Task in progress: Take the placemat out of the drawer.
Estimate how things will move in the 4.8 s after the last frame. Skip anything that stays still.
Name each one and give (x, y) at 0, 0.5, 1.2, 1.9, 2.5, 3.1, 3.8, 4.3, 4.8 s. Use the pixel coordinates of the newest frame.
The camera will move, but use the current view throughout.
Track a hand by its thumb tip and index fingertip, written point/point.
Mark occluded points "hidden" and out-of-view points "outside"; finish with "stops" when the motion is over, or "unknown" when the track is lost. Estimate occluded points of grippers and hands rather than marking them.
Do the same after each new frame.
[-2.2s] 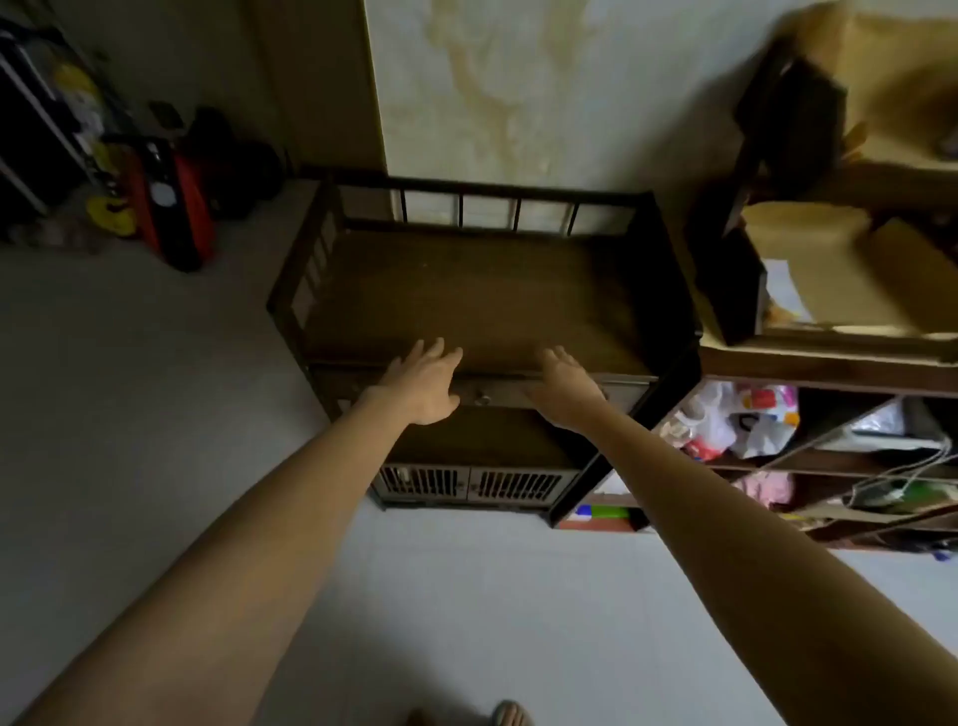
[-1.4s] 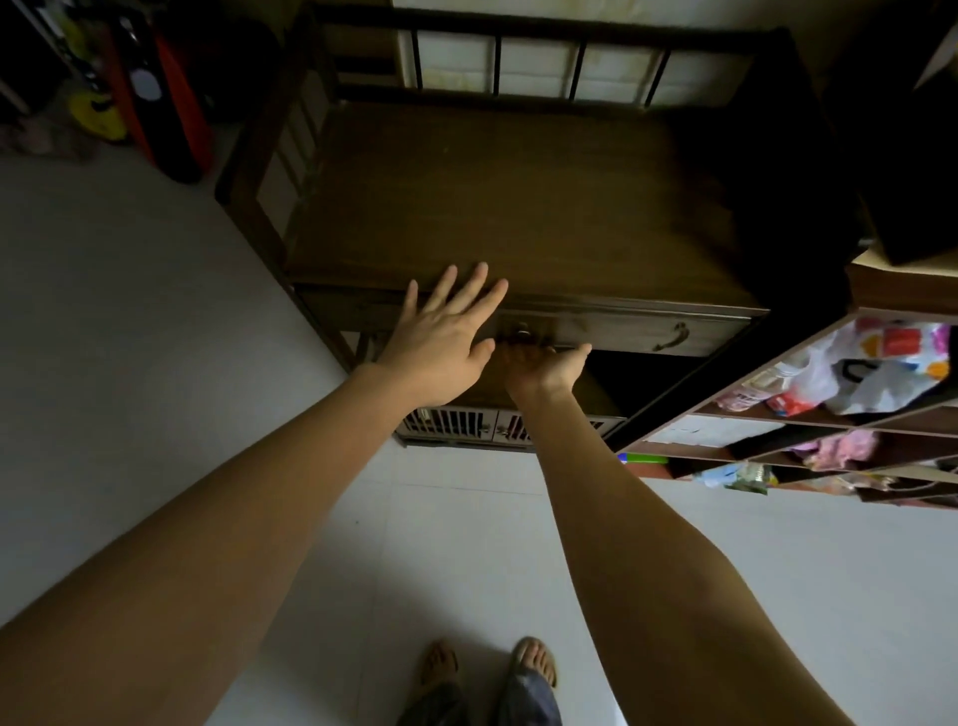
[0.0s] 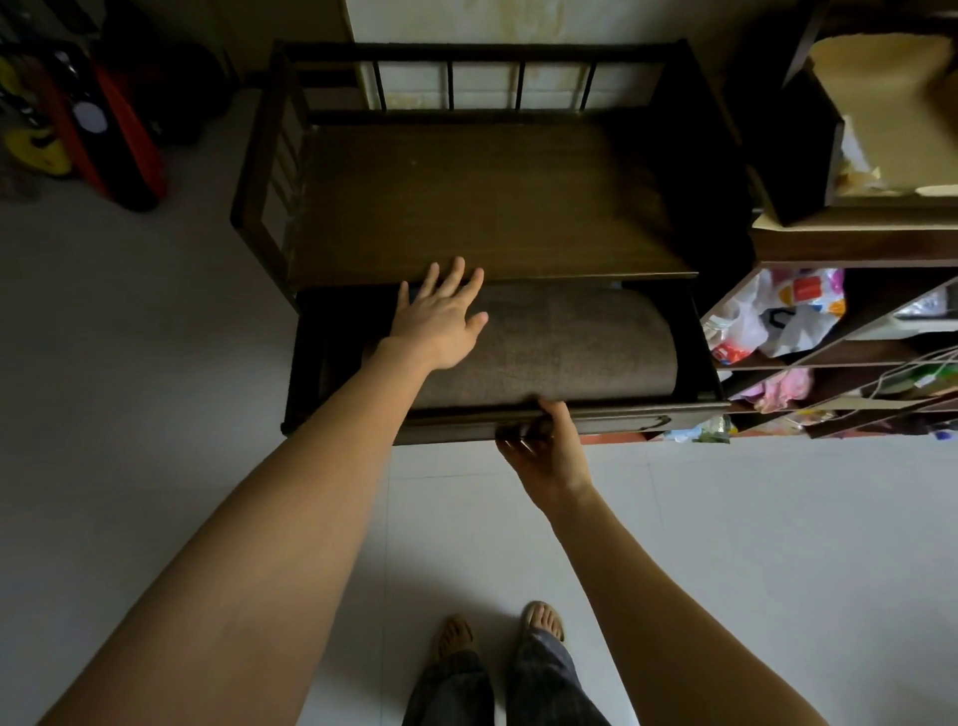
stack of brown and blue placemats: (524, 347) (524, 347) (536, 358) (522, 340) (488, 339) (660, 213) hidden hidden hidden
left hand: (484, 309)/(479, 266) (490, 319)/(479, 267) (500, 316)/(480, 266) (539, 391)/(522, 296) (511, 352)/(510, 329) (739, 210)/(767, 159) unknown
right hand: (530, 398)/(527, 416) (543, 417)/(533, 433) (634, 357)/(663, 358) (604, 292)/(648, 283) (576, 323)/(567, 306) (880, 267)/(908, 206) unknown

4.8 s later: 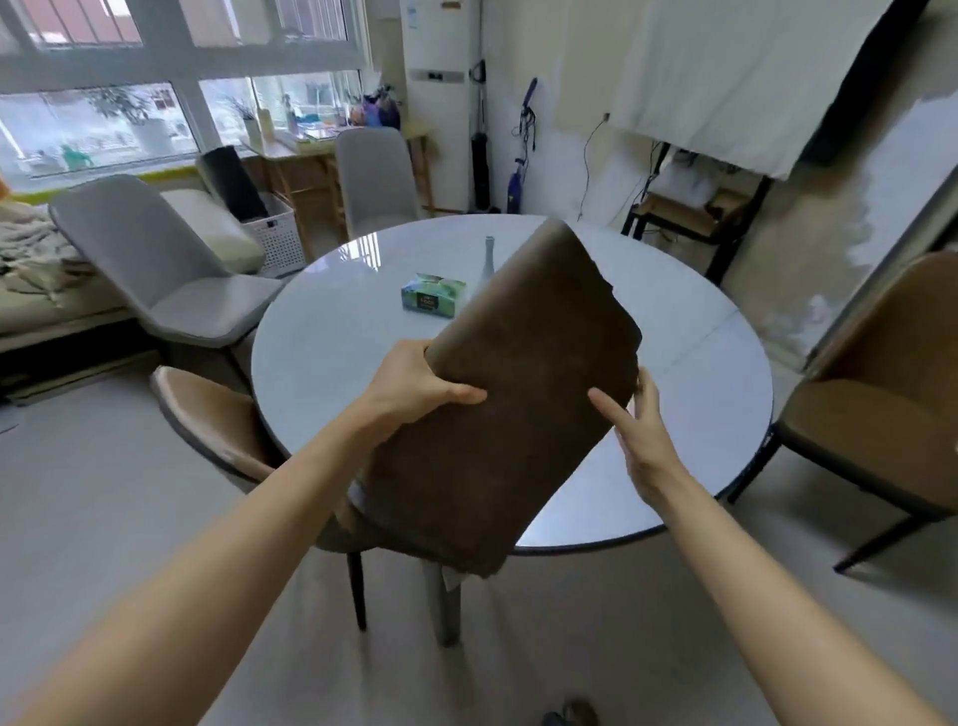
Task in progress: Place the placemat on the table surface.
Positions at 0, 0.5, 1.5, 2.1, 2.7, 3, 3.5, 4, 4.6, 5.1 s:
stack of brown and blue placemats: (501, 404) (569, 378) (526, 415) (560, 419) (550, 440) (535, 459) (535, 462) (546, 455) stops
blue-gray placemat: hidden hidden hidden (568, 395) (555, 422) (540, 438) (539, 441) (528, 409) (316, 370) (262, 321)
left hand: (487, 390)/(469, 369) (538, 335)/(540, 351) (531, 342)/(538, 366) (530, 350)/(537, 370) (470, 399)/(451, 396) (451, 427)/(422, 406) (456, 428)/(434, 418) (445, 395)/(448, 395) (233, 366)/(246, 360) (177, 300)/(191, 298)
right hand: (587, 386)/(622, 360) (617, 353)/(610, 345) (522, 363)/(534, 365) (593, 367)/(580, 379) (618, 395)/(621, 390) (626, 433)/(644, 412) (620, 433)/(641, 429) (587, 376)/(588, 378) (382, 328)/(383, 329) (340, 300)/(341, 299)

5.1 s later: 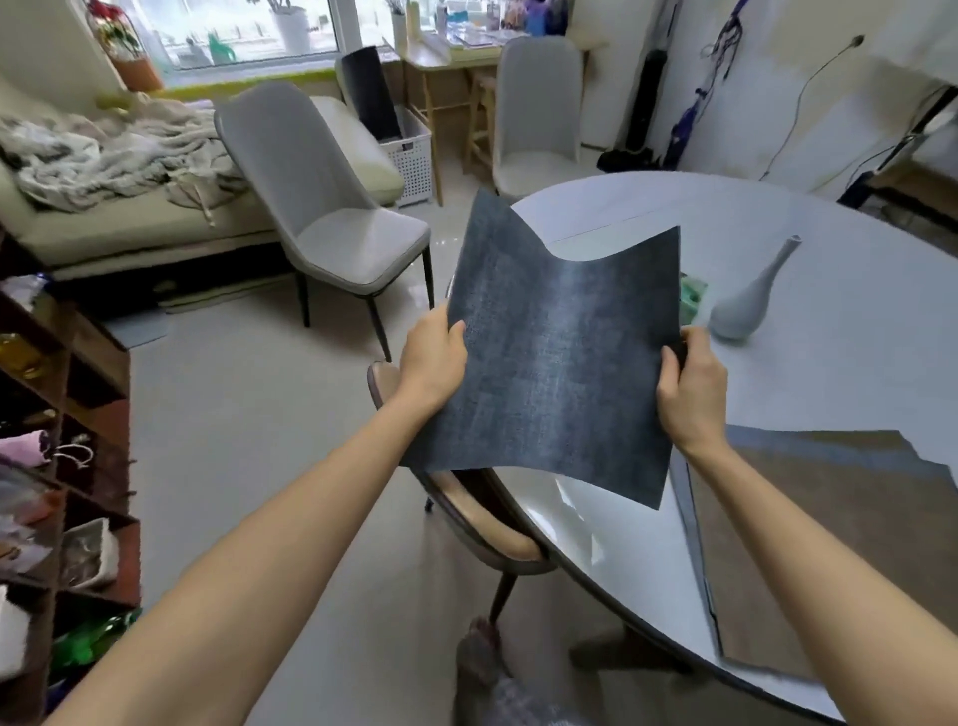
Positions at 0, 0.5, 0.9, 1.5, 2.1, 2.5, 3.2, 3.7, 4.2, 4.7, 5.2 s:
blue-gray placemat: (557, 364) (551, 334) (539, 339) (531, 351) (535, 345) stops
left hand: (454, 320)/(464, 316) (490, 264)/(494, 265) (508, 267)/(512, 273) (520, 290)/(535, 256) (484, 384)/(515, 342) (488, 333)/(494, 306) (449, 293)/(450, 290) (450, 292)/(451, 288) (451, 300)/(447, 295) (481, 410)/(533, 370) (482, 407)/(529, 372)
right hand: (670, 349)/(667, 347) (643, 347)/(647, 349) (622, 371)/(626, 377) (584, 423)/(622, 428) (478, 397)/(547, 387) (479, 382)/(516, 364) (469, 342)/(490, 330) (471, 342)/(492, 329) (472, 342)/(492, 329) (544, 446)/(546, 463) (527, 451)/(530, 469)

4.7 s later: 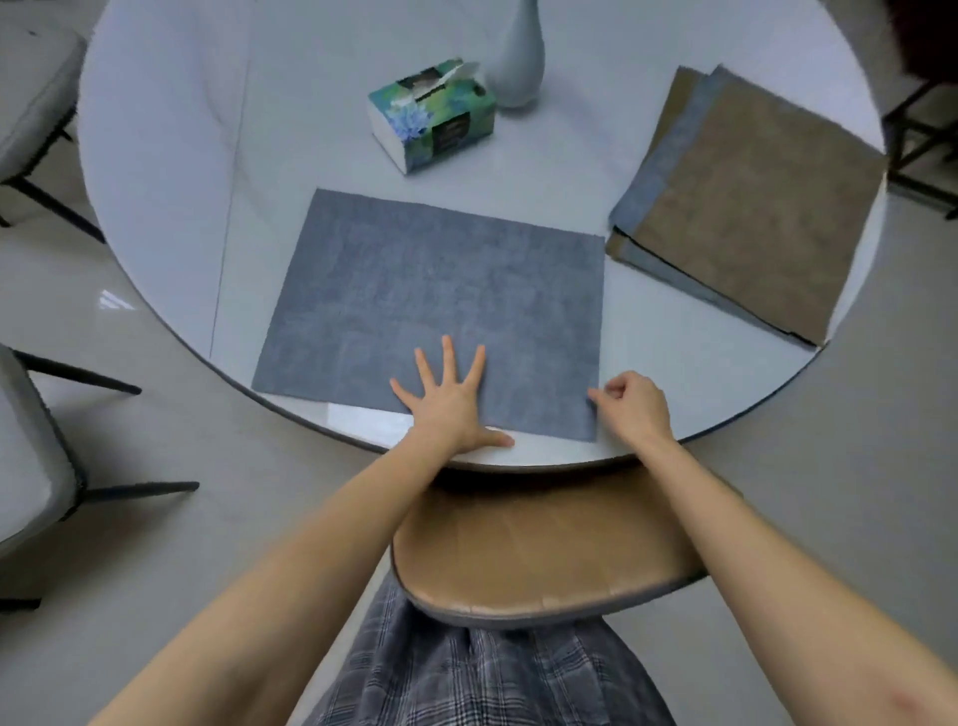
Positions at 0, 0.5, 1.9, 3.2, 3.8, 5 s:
blue-gray placemat: (442, 311) (439, 310) (436, 312) (430, 333) (468, 330) (455, 316)
left hand: (515, 442)/(481, 344) (506, 438)/(479, 350) (454, 378)/(447, 333) (479, 263)/(475, 230) (392, 242)/(400, 210) (336, 329)/(325, 298)
right hand: (592, 389)/(603, 396) (583, 411)/(598, 416) (478, 392)/(489, 346) (553, 261)/(581, 229) (402, 288)/(430, 259) (490, 360)/(529, 335)

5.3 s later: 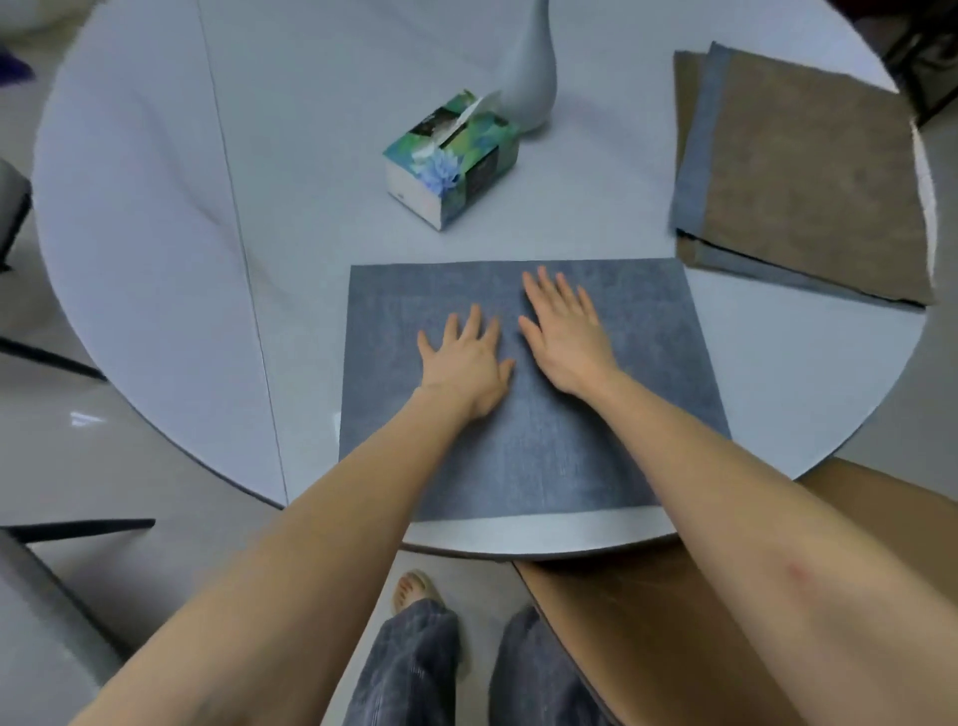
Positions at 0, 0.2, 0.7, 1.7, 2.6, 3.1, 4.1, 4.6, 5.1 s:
brown placemat: (816, 177) (816, 177) (816, 177) (801, 170) (595, 312) (359, 416) (233, 227) (251, 222) (257, 222)
left hand: (509, 359)/(494, 314) (510, 351)/(491, 331) (633, 264)/(614, 256) (766, 214)/(743, 228) (491, 324)/(506, 306) (92, 578)/(70, 496) outside (2, 87)/(48, 70) (52, 94)/(86, 81)
right hand: (523, 318)/(530, 273) (506, 301)/(501, 260) (776, 248)/(781, 210) (853, 254)/(835, 243) (701, 483)/(649, 360) (442, 488)/(365, 439) (157, 261)/(156, 247) (125, 254)/(144, 235) (121, 245)/(139, 245)

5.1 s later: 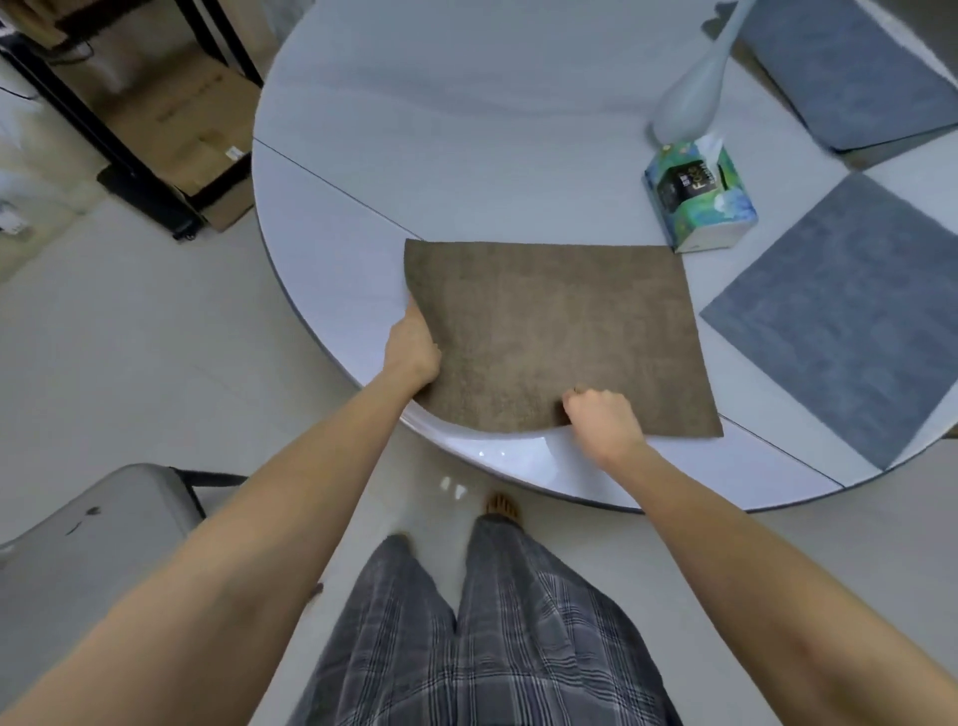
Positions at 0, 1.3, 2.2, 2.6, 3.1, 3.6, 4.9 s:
brown placemat: (557, 337) (535, 346) (533, 349) (534, 350) (541, 351) stops
left hand: (428, 338)/(421, 312) (373, 358)/(361, 358) (368, 369)/(360, 341) (569, 462)/(581, 380) (575, 475)/(593, 394) (575, 476)/(593, 395) (625, 382)/(626, 282)
right hand: (594, 409)/(577, 405) (527, 448)/(518, 436) (505, 445)/(509, 447) (654, 479)/(662, 484) (663, 506)/(694, 520) (664, 506)/(679, 515) (660, 325)/(695, 299)

